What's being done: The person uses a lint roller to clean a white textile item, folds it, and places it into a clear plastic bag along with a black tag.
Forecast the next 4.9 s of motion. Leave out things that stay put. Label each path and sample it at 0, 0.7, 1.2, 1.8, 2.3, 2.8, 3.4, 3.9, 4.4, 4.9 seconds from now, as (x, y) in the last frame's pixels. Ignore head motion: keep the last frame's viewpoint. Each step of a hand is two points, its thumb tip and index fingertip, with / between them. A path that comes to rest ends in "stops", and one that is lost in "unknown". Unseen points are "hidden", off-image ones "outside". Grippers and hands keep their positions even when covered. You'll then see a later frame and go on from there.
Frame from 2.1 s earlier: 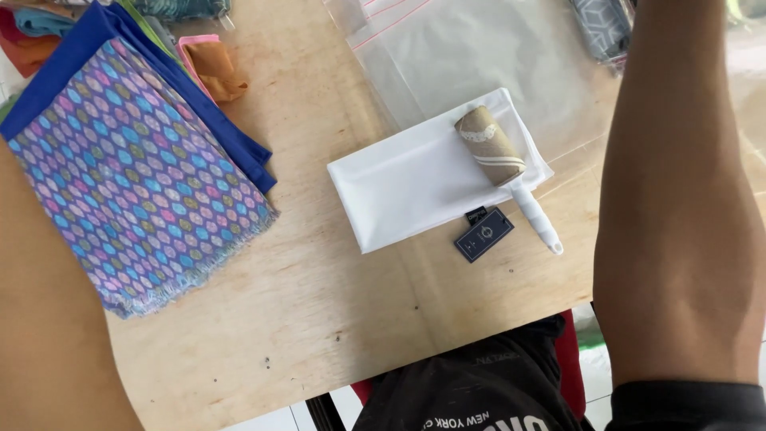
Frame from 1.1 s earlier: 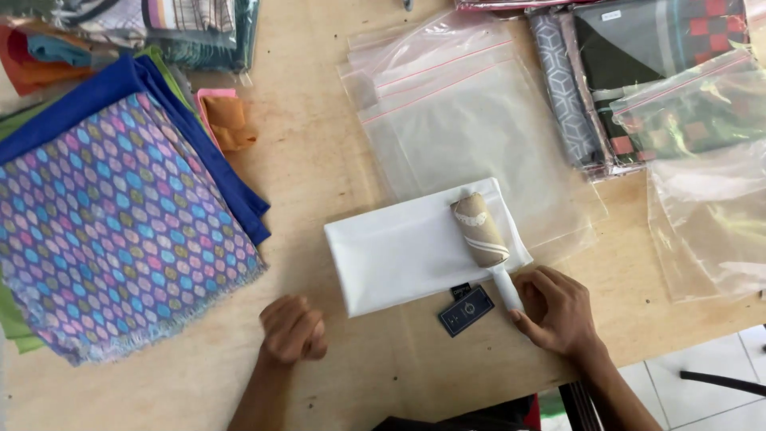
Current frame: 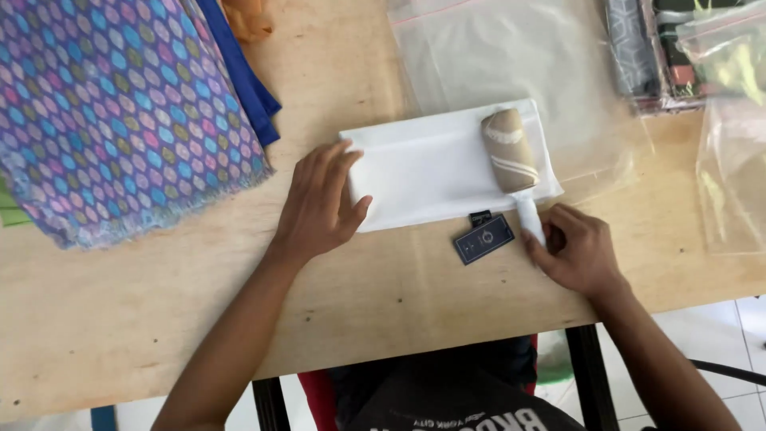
lint roller with white handle: (518, 186) (523, 179) (517, 183) (514, 184) (509, 183) (517, 176) (504, 175) (536, 163) (536, 165) (609, 143)
left hand: (370, 193)/(362, 149) (368, 201)/(364, 153) (369, 196)/(363, 146) (371, 188)/(369, 141) (369, 179)/(367, 134) (371, 177)/(368, 131) (372, 183)/(370, 135) (372, 184)/(370, 136) (371, 186)/(368, 137) (355, 160)/(335, 109)
right hand: (522, 232)/(547, 237) (531, 243)/(546, 234) (517, 242)/(540, 231) (515, 236)/(533, 222) (523, 233)/(531, 216) (526, 225)/(537, 204) (534, 212)/(542, 200) (555, 206)/(566, 205) (558, 208)/(567, 208) (594, 190)/(645, 167)

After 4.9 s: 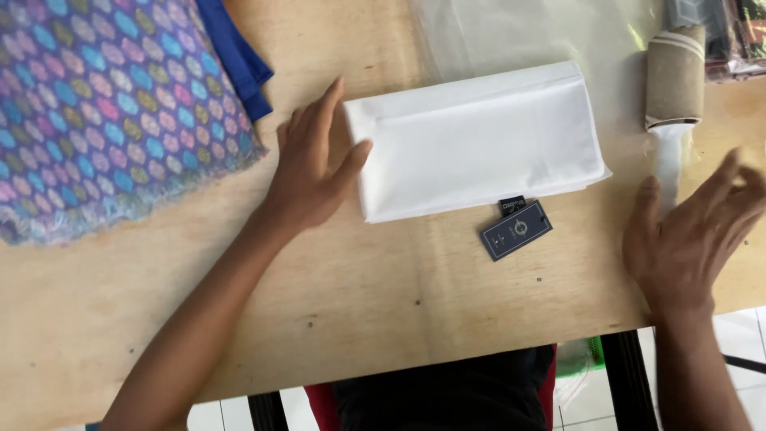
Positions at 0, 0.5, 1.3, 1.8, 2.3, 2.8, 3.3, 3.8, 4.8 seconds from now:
lint roller with white handle: (671, 122) (671, 122) (671, 122) (671, 122) (671, 122) (500, 211) (583, 169) (571, 200) (558, 176)
folded white cloth: (476, 141) (479, 144) (467, 135) (459, 128) (466, 152) stops
black tag: (516, 230) (517, 225) (485, 113) (460, 24) (463, 33) stops
left hand: (368, 145)/(342, 82) (370, 123)/(365, 111) (340, 63)/(355, 61) (354, 190)/(371, 194) (380, 208)/(374, 148) (383, 195)/(362, 111) (383, 189)/(361, 105) (382, 191)/(359, 109) (382, 194)/(358, 112)
right hand: (656, 180)/(727, 150) (555, 92)/(545, 69) unknown

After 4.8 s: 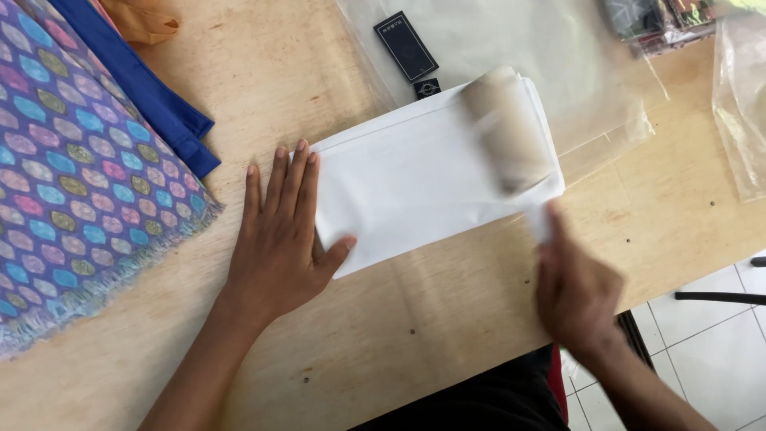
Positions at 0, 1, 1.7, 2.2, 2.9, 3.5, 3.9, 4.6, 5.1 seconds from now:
lint roller with white handle: (527, 184) (426, 209) (356, 47) (214, 85) (230, 67) stops
folded white cloth: (433, 175) (433, 175) (433, 175) (433, 175) (431, 179) (432, 178) (437, 187) stops
black tag: (405, 47) (405, 47) (405, 47) (405, 47) (405, 47) (405, 47) (405, 47) (405, 47) (438, 26)
left hand: (355, 236)/(314, 157) (280, 240)/(232, 155) (285, 231)/(270, 183) (204, 225)/(193, 206) (336, 237)/(331, 216) (342, 238)/(296, 184) (334, 235)/(338, 205) (342, 265)/(365, 241) (333, 212)/(314, 250)
right hand: (550, 248)/(560, 211) (446, 277)/(459, 232) (403, 97)/(398, 65) (213, 167)/(231, 86) (369, 183)/(331, 145) (351, 164)/(348, 142) (349, 188)/(319, 186) (453, 202)/(420, 193) (440, 176)/(431, 125)

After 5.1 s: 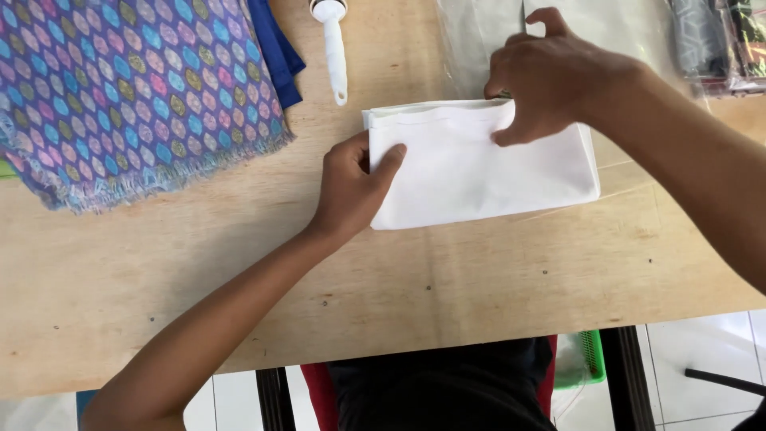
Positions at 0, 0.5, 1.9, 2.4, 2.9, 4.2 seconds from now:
folded white cloth: (481, 164) (484, 168) (662, 288) (613, 253) (632, 249) (669, 238)
clear plastic zip bag: (586, 36) (586, 36) (586, 36) (586, 36) (586, 36) (586, 62)
left hand: (398, 147)/(374, 175) (404, 135)/(369, 144) (565, 169)/(540, 165) (513, 10)/outside (530, 23)/outside (509, 20)/(501, 10)
right hand: (495, 145)/(496, 102) (467, 155)/(470, 126) (630, 266)/(611, 278) (606, 233)/(640, 257) (617, 235)/(680, 246) (636, 229)/(684, 244)

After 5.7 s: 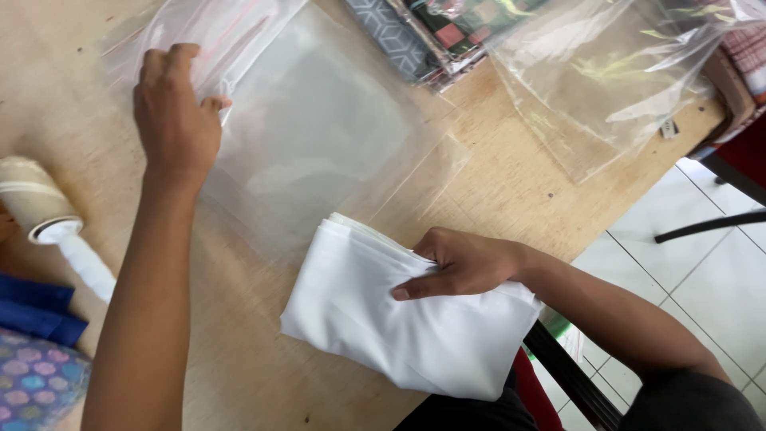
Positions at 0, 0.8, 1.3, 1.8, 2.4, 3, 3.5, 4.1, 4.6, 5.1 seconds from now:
folded white cloth: (407, 306) (420, 312) (431, 318) (402, 312) (398, 314) (405, 315) (405, 322) (392, 334) (397, 336) (398, 329)
clear plastic zip bag: (598, 66) hidden hidden (340, 103) (287, 112) (321, 130) (316, 141) (113, 265) (206, 267) (176, 296)
clear plastic zip bag: (317, 126) (299, 152) stops
right hand: (397, 297)/(445, 286) (400, 295)/(451, 278) (406, 291)/(442, 288) (388, 301)/(438, 290) (388, 298)/(430, 295) (394, 302)/(448, 280) (392, 305)/(435, 301) (378, 314)/(416, 322) (379, 314)/(416, 324) (388, 305)/(423, 313)

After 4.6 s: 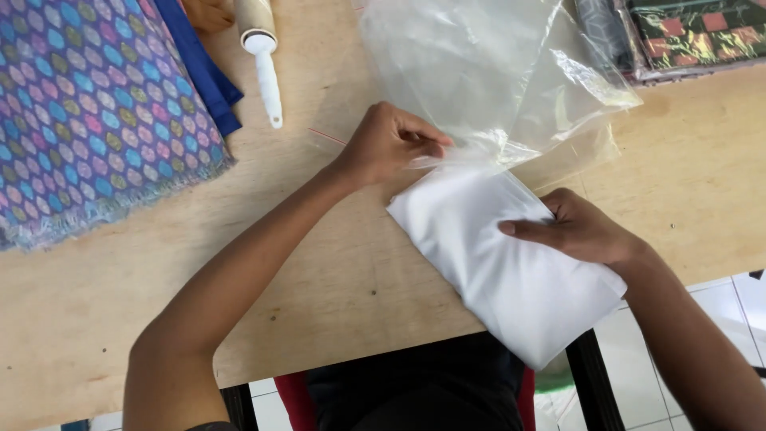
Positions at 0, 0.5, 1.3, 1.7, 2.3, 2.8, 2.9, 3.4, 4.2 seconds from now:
folded white cloth: (507, 257) (501, 257) (497, 277) (500, 278) (478, 219) (482, 226) (489, 224) (494, 224) (485, 185)
clear plastic zip bag: (485, 78) (481, 78) (477, 82) (481, 74) (480, 55) (481, 55) (482, 57) (492, 67) (491, 65)
left hand: (447, 153)/(449, 143) (421, 154)/(446, 132) (414, 137)/(419, 148) (383, 131)/(416, 120) (439, 148)/(467, 94) (407, 155)/(445, 116) (402, 148)/(443, 115) (412, 155)/(474, 130) (429, 158)/(468, 134)
right hand: (503, 231)/(530, 255) (505, 232)/(533, 254) (494, 264)/(513, 285) (499, 263)/(523, 282) (490, 210)/(502, 221) (493, 199)/(500, 209) (498, 198)/(504, 207) (509, 193)/(505, 178) (506, 146)/(509, 146)

